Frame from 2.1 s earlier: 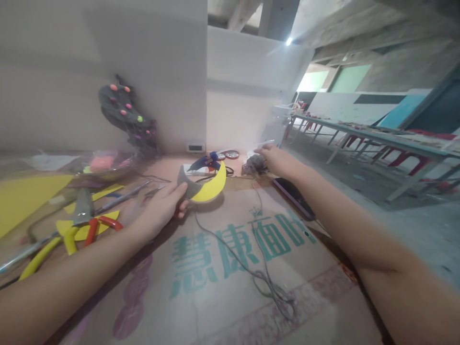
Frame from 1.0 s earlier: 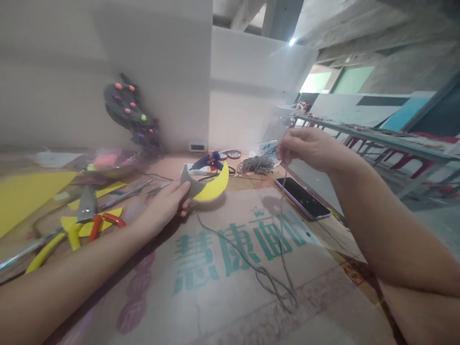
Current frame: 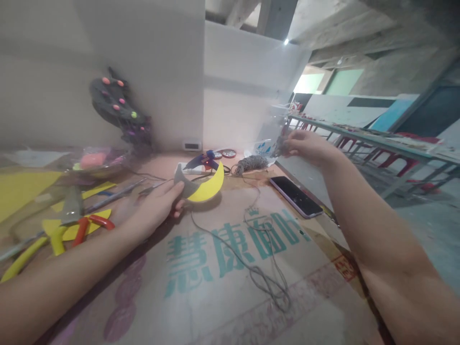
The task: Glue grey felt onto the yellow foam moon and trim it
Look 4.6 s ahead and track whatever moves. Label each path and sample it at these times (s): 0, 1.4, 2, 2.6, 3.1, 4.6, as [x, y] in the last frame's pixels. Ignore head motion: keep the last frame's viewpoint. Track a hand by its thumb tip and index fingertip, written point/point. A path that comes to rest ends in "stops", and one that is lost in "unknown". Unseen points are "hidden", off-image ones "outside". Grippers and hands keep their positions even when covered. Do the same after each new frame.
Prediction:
blue hot glue gun: [202, 159] [201, 159] [217, 149] [222, 191] [217, 200] [219, 200]
left hand: [187, 184]/[179, 198] [189, 185]/[188, 194] [189, 187]/[184, 198] [187, 186]/[181, 198] [185, 184]/[181, 198] [187, 186]/[184, 196]
right hand: [283, 144]/[288, 144] [213, 171]/[211, 158] [215, 161]/[218, 162] [226, 201]/[229, 200] [220, 206]/[224, 207] [221, 206]/[224, 204]

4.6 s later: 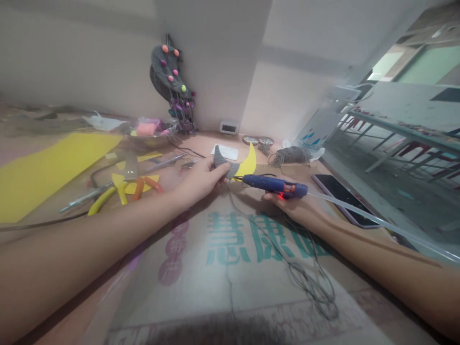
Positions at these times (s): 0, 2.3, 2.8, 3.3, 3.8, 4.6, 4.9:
blue hot glue gun: [273, 185] [278, 178] [278, 176] [280, 174] [276, 183] [277, 179] [293, 162]
right hand: [262, 193]/[265, 192] [265, 185]/[269, 188] [267, 184]/[273, 187] [270, 180]/[275, 186] [265, 190]/[270, 191] [265, 185]/[267, 182] [283, 168]/[285, 183]

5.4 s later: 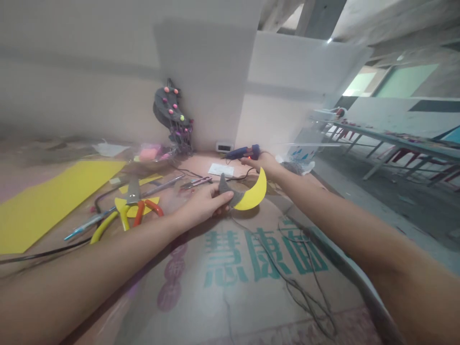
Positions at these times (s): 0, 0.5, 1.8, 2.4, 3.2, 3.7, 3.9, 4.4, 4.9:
yellow crescent moon partly covered in grey: [244, 199] [234, 187] [244, 201] [245, 205] [241, 205] [243, 209] [245, 208] [246, 208] [243, 213]
blue hot glue gun: [243, 152] [237, 163] stops
loose grey yarn strand: [308, 299] [308, 299] [309, 285] [310, 279] [310, 278] [310, 278] [310, 278] [310, 277] [309, 274]
left hand: [235, 194]/[228, 204] [227, 182]/[222, 192] [240, 208]/[234, 199] [238, 208]/[237, 201] [229, 204]/[236, 193] [231, 206]/[238, 199] [232, 209]/[238, 199] [232, 207]/[239, 200] [230, 205]/[239, 203]
right hand: [241, 161]/[245, 161] [251, 171]/[248, 170] [254, 184]/[256, 189] [251, 196]/[249, 199] [252, 198]/[250, 201] [251, 197]/[251, 199] [252, 195]/[253, 197] [253, 196]/[251, 199] [242, 206]/[241, 204]

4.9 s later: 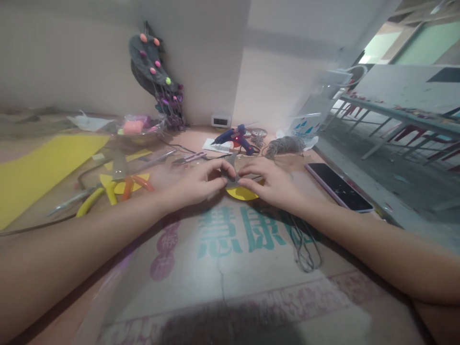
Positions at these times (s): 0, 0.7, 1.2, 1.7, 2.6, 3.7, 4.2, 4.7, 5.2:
yellow crescent moon partly covered in grey: [239, 188] [240, 178] [238, 177] [239, 177] [232, 171] [235, 174] [236, 176] [237, 177] [237, 182]
loose grey yarn strand: [304, 245] [304, 246] [304, 246] [304, 246] [304, 246] [295, 225] stops
left hand: [226, 180]/[235, 178] [233, 177]/[234, 181] [228, 166]/[229, 179] [228, 168]/[227, 175] [226, 165]/[226, 174] [228, 165]/[223, 178] [230, 167]/[225, 178] [232, 169]/[229, 178] [233, 173]/[228, 184]
right hand: [239, 181]/[238, 179] [245, 173]/[246, 180] [244, 173]/[245, 179] [245, 172]/[247, 179] [254, 158]/[253, 150] [257, 155]/[250, 149] [253, 164]/[243, 168] [255, 168]/[243, 169] [239, 176]/[241, 179]

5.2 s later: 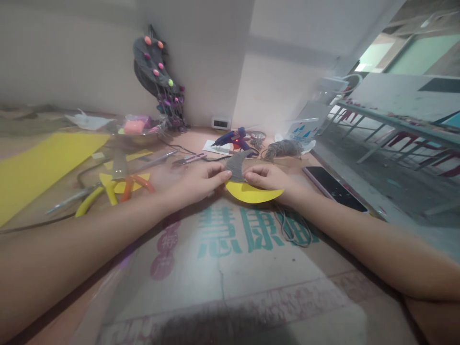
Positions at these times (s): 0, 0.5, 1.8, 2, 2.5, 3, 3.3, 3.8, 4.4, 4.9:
left hand: [233, 174]/[228, 185] [232, 180]/[236, 177] [224, 163]/[221, 169] [232, 176]/[231, 174] [230, 181]/[230, 179] [206, 155]/[207, 169] [228, 169]/[227, 179] [231, 168]/[220, 182] [231, 169]/[220, 182] [233, 167]/[230, 182]
right hand: [239, 177]/[241, 181] [237, 180]/[242, 183] [237, 180]/[241, 184] [238, 181]/[242, 184] [236, 182]/[241, 186] [237, 180]/[243, 184] [237, 181]/[243, 185] [237, 183]/[237, 181] [239, 185]/[233, 180] [237, 183]/[247, 189]

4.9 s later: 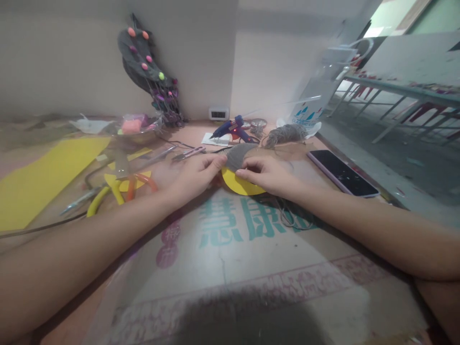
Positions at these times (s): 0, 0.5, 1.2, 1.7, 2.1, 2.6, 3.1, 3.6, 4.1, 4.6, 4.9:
left hand: [229, 157]/[228, 173] [230, 166]/[228, 175] [230, 166]/[230, 173] [232, 169]/[222, 181] [234, 171]/[225, 179] [233, 167]/[224, 178] [229, 162]/[221, 174] [231, 165]/[226, 170] [232, 167]/[230, 172] [233, 170]/[230, 174] [230, 165]/[225, 170]
right hand: [235, 173]/[247, 179] [237, 173]/[247, 179] [238, 172]/[245, 179] [238, 174]/[246, 181] [237, 174]/[244, 180] [238, 169]/[246, 179] [238, 173]/[235, 169] [237, 173]/[242, 176] [239, 167]/[241, 171] [237, 170]/[248, 178] [242, 163]/[244, 167]

